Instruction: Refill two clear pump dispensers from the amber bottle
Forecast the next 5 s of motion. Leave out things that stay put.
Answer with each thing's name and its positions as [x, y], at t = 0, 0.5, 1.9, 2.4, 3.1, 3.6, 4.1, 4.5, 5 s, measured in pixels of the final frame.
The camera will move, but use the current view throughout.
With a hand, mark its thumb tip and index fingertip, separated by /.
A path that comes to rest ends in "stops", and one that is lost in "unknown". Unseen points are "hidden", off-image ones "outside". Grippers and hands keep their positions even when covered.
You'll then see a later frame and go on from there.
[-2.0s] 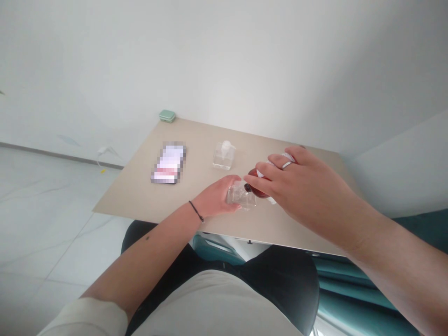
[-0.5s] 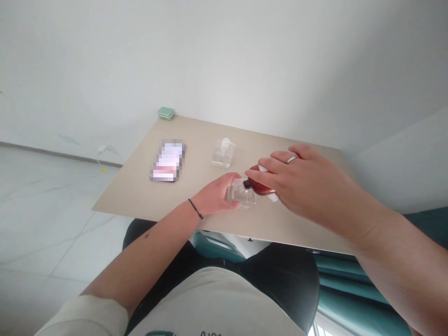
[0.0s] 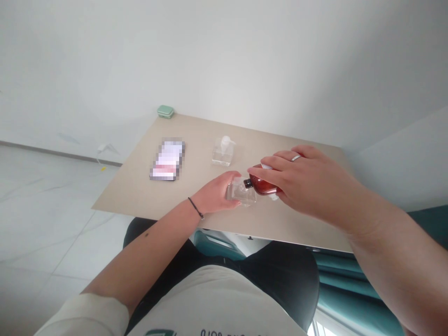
amber bottle: [269, 180] [276, 184] [298, 153] [293, 155] [288, 153] stops
white pump head with tube: hidden hidden [272, 191] [272, 191] [272, 191] [272, 192] [297, 176] [269, 174] [260, 176]
right hand: [276, 179]/[254, 177] [270, 189]/[257, 179] [275, 160]/[306, 136] [272, 165]/[298, 142] [294, 186]/[292, 183] [272, 193]/[274, 193] [290, 182]/[292, 175] [274, 177]/[270, 174] [270, 176]/[262, 177]

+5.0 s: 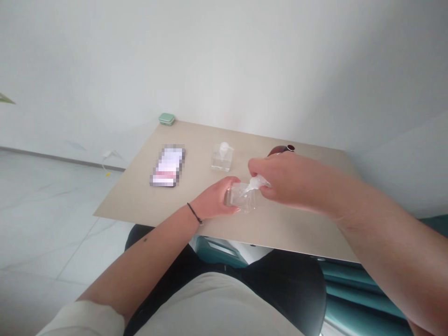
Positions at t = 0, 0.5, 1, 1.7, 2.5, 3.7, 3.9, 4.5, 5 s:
white pump head with tube: [256, 183] [242, 191] [247, 190] stops
right hand: [267, 183]/[259, 183] [251, 189]/[250, 189] [248, 183]/[248, 183] [238, 199]/[244, 187] [245, 196]/[242, 186] stops

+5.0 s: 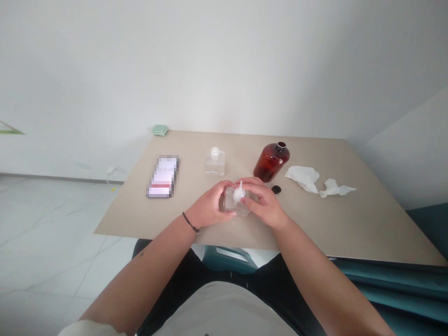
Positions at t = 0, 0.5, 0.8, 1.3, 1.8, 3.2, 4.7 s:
white tissue: [302, 177] [302, 177] [302, 177] [302, 177] [302, 177] [302, 177] [256, 214]
right hand: [239, 198]/[236, 190] [239, 198]/[237, 191] [240, 197]/[237, 190] [237, 198]/[237, 190] [237, 200]/[237, 191] [234, 200]/[236, 192] [256, 220]/[249, 199]

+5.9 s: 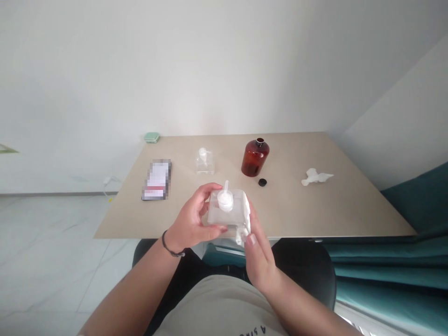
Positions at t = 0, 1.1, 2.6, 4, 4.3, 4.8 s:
clear square dispenser bottle: [225, 209] [222, 206] [225, 200] stops
white pump head with tube: [225, 198] [226, 191] [229, 190] [229, 196] [228, 195] [232, 194]
white tissue: [244, 222] [242, 191] hidden hidden [252, 210] [239, 200]
left hand: [227, 229]/[221, 190] [226, 217]/[221, 173] [237, 216]/[217, 181] [237, 214]/[221, 189] [235, 215]/[222, 187] [232, 215]/[223, 188]
right hand: [247, 234]/[246, 202] [258, 180]/[227, 181] unknown

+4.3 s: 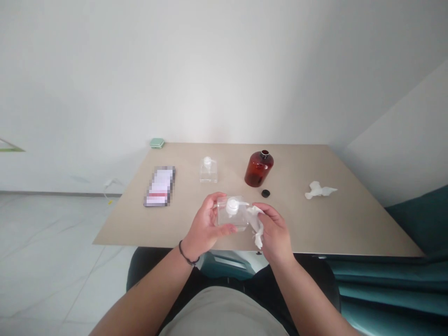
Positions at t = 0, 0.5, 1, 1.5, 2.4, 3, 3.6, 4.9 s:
amber bottle: [258, 169] [258, 169] [258, 169] [258, 169] [258, 169] [258, 169] [261, 166] [233, 237]
clear square dispenser bottle: [232, 215] [231, 212] [229, 202] [226, 172] stops
white pump head with tube: [232, 206] [235, 205] [233, 193] [228, 162] stops
white tissue: [255, 223] [244, 213] [261, 216] [249, 176] [245, 174] [279, 191] [266, 191] [250, 220]
left hand: [239, 227]/[225, 197] [235, 227]/[226, 199] [228, 217]/[213, 187] [230, 215]/[227, 199] [232, 220]/[233, 210] [232, 220]/[233, 212] [231, 220]/[233, 213] [235, 265]/[234, 218]
right hand: [255, 209]/[252, 207] [238, 213]/[230, 197] [235, 192]/[232, 193] [232, 164]/[227, 161] [227, 163]/[223, 157] [267, 171]/[282, 157] [256, 173]/[273, 156] [266, 230]/[250, 207]

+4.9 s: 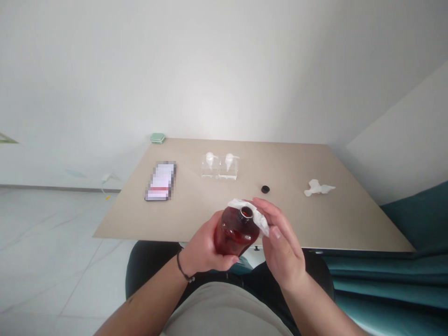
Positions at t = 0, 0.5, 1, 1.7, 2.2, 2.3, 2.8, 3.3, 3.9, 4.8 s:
amber bottle: [237, 231] [235, 241] [233, 242] [239, 238] [236, 222] [236, 220] [227, 213] [219, 207] [224, 209] [225, 214]
white tissue: [255, 214] [241, 221] [251, 226] [277, 229] [258, 206] [255, 208] [258, 218] [290, 201] [273, 191] [263, 209]
black bottle cap: [265, 189] [265, 189] [265, 189] [265, 189] [265, 189] [265, 189] [265, 189] [265, 189] [266, 187] [247, 201]
left hand: [238, 258]/[237, 213] [243, 270]/[244, 220] [238, 279]/[242, 222] [236, 282]/[249, 220] unknown
right hand: [270, 223]/[254, 201] [253, 231]/[241, 235] [263, 258]/[253, 261] [294, 233]/[275, 217] [256, 254]/[249, 229] [254, 251]/[246, 231] [269, 226]/[260, 227] [278, 194]/[277, 193] [264, 189]/[266, 187] [252, 205]/[240, 193]

